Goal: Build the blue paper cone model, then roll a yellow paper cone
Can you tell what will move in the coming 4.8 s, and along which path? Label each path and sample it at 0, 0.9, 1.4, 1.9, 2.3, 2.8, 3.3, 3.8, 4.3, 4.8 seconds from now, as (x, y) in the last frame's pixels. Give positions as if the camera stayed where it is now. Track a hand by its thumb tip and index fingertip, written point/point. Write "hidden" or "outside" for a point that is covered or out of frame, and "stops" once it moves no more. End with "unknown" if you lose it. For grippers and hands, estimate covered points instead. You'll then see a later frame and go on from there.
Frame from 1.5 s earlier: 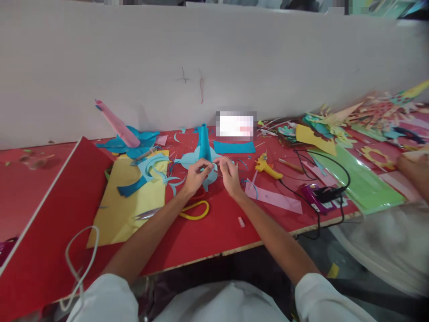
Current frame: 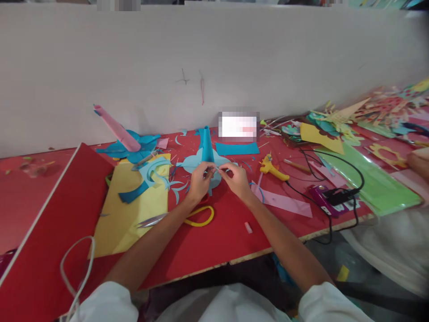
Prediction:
yellow hot glue gun: (269, 167) (269, 167) (269, 167) (269, 167) (269, 167) (269, 167) (269, 167) (270, 166) (270, 165) (270, 129)
right hand: (218, 168)/(218, 171) (217, 170)/(217, 173) (218, 169)/(217, 172) (217, 170)/(219, 173) (216, 170)/(220, 175) (221, 167)/(221, 171) (220, 168)/(221, 169) (260, 161)/(257, 163) (277, 174)/(275, 163) (264, 136)/(260, 140)

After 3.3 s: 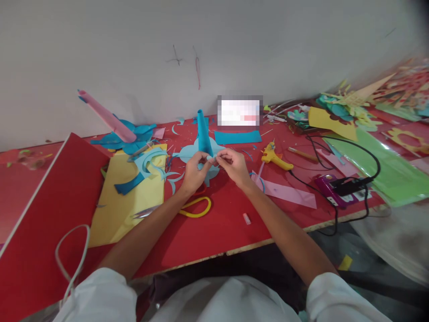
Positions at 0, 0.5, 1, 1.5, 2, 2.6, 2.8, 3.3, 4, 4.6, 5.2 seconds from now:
small light blue paper piece: (213, 159) (215, 159) (214, 161) (207, 157) (207, 158) (209, 159) (208, 158) (209, 158) (209, 158) (208, 158) (201, 104)
yellow hot glue gun: (272, 156) (272, 155) (272, 154) (273, 110) (229, 140) (221, 141) (223, 140) (222, 141) (243, 150) (274, 153) (276, 154)
left hand: (213, 158)/(210, 161) (214, 158)/(210, 161) (216, 160)/(212, 163) (211, 155)/(206, 160) (211, 156)/(207, 162) (213, 157)/(208, 162) (213, 157)/(208, 162) (213, 157)/(208, 162) (211, 157)/(207, 162) (210, 157)/(206, 159) (203, 105)/(199, 112)
right hand: (215, 157)/(217, 159) (259, 149)/(256, 152) (279, 164)/(277, 152) (263, 120)/(259, 126) (224, 146)/(219, 149) (217, 152)/(212, 151) (217, 152)/(214, 151) (216, 152)/(216, 154) (239, 160)/(235, 164) (274, 154)/(272, 146) (200, 98)/(203, 105)

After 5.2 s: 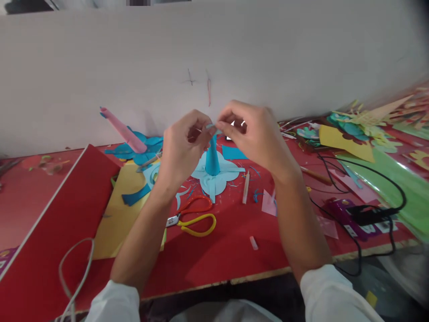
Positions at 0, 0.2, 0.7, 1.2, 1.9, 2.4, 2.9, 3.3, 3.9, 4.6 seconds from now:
small light blue paper piece: (213, 128) (215, 133) (211, 134) (210, 139) stops
left hand: (216, 129)/(211, 135) (212, 130)/(211, 137) (205, 137)/(208, 138) (206, 139)/(206, 141) (206, 137)/(204, 140) (206, 138)/(204, 141) (206, 139)/(205, 141) (205, 138)/(205, 141) (208, 136)/(208, 138) (205, 137)/(207, 138)
right hand: (214, 124)/(216, 129) (215, 132)/(220, 134) (213, 132)/(219, 134) (210, 137)/(217, 138) (210, 135)/(218, 137) (210, 136)/(218, 137) (211, 136)/(218, 137) (212, 136)/(218, 137) (211, 136)/(218, 136) (213, 134)/(218, 136)

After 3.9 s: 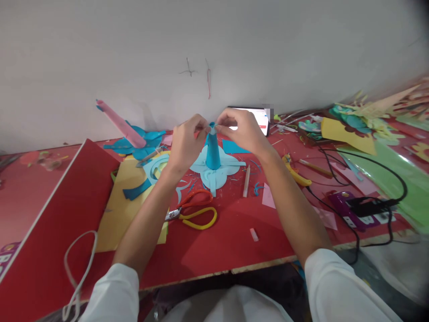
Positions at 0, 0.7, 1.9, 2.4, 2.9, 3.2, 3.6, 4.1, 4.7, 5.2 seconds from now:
left hand: (208, 129)/(207, 130) (205, 129)/(207, 130) (209, 134)/(208, 129) (210, 133)/(211, 125) (207, 134)/(210, 127) (207, 132)/(210, 128) (200, 118)/(200, 124) (201, 112)/(200, 130) (201, 171)/(211, 169) (198, 170)/(199, 171)
right hand: (210, 128)/(218, 128) (213, 125)/(218, 128) (209, 130)/(216, 129) (209, 131)/(215, 128) (209, 131)/(215, 129) (209, 130)/(215, 129) (216, 122)/(218, 123) (222, 108)/(225, 119) (238, 167)/(238, 168) (245, 179)/(239, 167)

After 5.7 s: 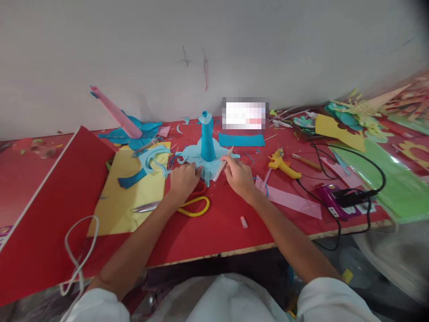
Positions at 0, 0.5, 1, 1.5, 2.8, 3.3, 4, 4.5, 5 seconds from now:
pale pink pen: (223, 164) (223, 156) (225, 159) (226, 160) (227, 158) (227, 160) (226, 159) (229, 157) (232, 157)
left hand: (200, 167)/(193, 172) (199, 168)/(198, 166) (199, 170)/(203, 167) (200, 171)/(208, 167) stops
right hand: (229, 166)/(221, 160) (213, 156)/(212, 162) (218, 158)/(214, 159) (217, 162)/(217, 162) (218, 161)/(219, 162) (216, 162)/(217, 164) (217, 163)/(218, 163) (219, 157)/(221, 161) (219, 155)/(221, 156)

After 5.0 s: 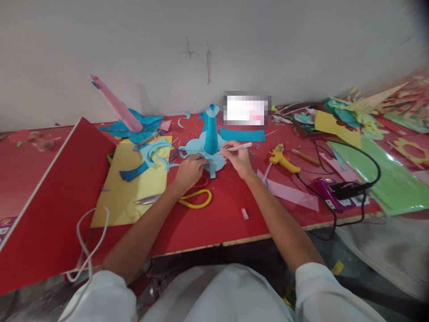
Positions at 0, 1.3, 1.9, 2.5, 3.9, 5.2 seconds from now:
pale pink pen: (235, 148) (228, 149) (237, 147) (228, 150) (225, 152) (223, 156)
right hand: (222, 148)/(223, 150) (216, 152)/(218, 158) (225, 145)/(225, 149) (214, 157)/(219, 159) (211, 159)/(217, 160) (212, 164)/(218, 165)

